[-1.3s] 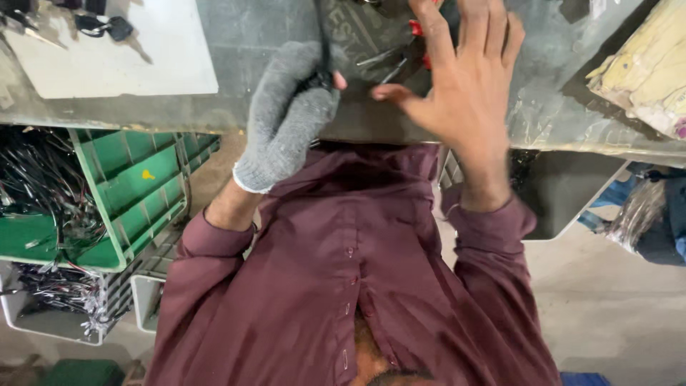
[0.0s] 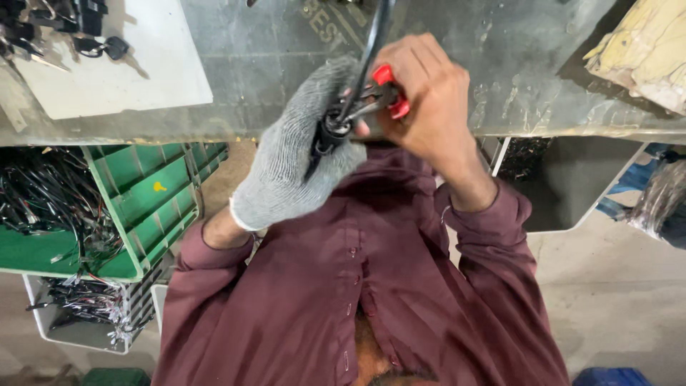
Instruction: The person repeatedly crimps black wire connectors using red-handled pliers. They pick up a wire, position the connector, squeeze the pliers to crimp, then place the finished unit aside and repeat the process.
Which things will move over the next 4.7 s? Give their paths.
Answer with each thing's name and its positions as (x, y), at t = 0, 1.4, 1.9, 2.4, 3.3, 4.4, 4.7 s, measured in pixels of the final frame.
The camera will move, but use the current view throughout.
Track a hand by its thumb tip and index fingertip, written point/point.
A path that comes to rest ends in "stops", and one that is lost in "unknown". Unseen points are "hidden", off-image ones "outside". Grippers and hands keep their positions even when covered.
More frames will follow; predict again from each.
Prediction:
red-handled pliers: (388, 94) (397, 118) (422, 44) stops
black connector with sleeved cable: (349, 96) (378, 118) hidden hidden hidden hidden hidden
black sleeved wire: hidden hidden hidden (393, 9) (297, 123) (277, 67) (272, 51)
left hand: (356, 157)/(334, 79) (364, 157)/(358, 87) outside (339, 74)/outside (283, 87)/(281, 42) (346, 127)/(356, 108) (321, 94)/(321, 67)

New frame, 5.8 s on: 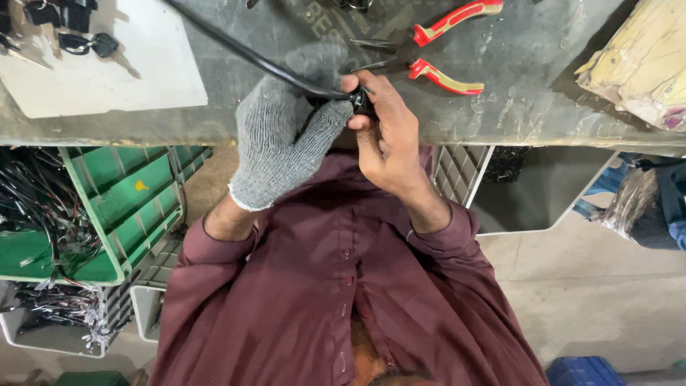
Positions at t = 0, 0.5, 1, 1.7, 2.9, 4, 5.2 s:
red-handled pliers: (422, 54) (422, 54) (422, 54) (422, 54) (385, 106) (373, 116) (412, 61)
black sleeved wire: (252, 56) (324, 37) (305, 56) (325, 36) (386, 64) (397, 54) hidden
black round connector housing: (362, 102) (368, 96) (369, 120) (340, 72) (333, 127) (335, 126) hidden
left hand: (346, 107)/(327, 77) (340, 107)/(321, 57) (358, 151)/(372, 108) (326, 81)/(333, 41) (357, 149)/(335, 71) (361, 140)/(352, 80) (265, 53)/outside
right hand: (354, 109)/(356, 79) (359, 105)/(351, 83) (359, 136)/(357, 112) (345, 124)/(381, 47) (355, 114)/(389, 86) (352, 105)/(379, 96) unknown

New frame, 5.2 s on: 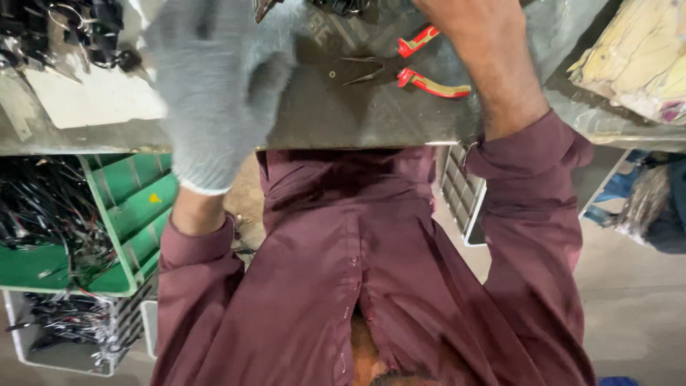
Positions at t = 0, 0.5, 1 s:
left hand: (273, 64)/outside (303, 44)/(294, 8) (298, 125)/(327, 115)

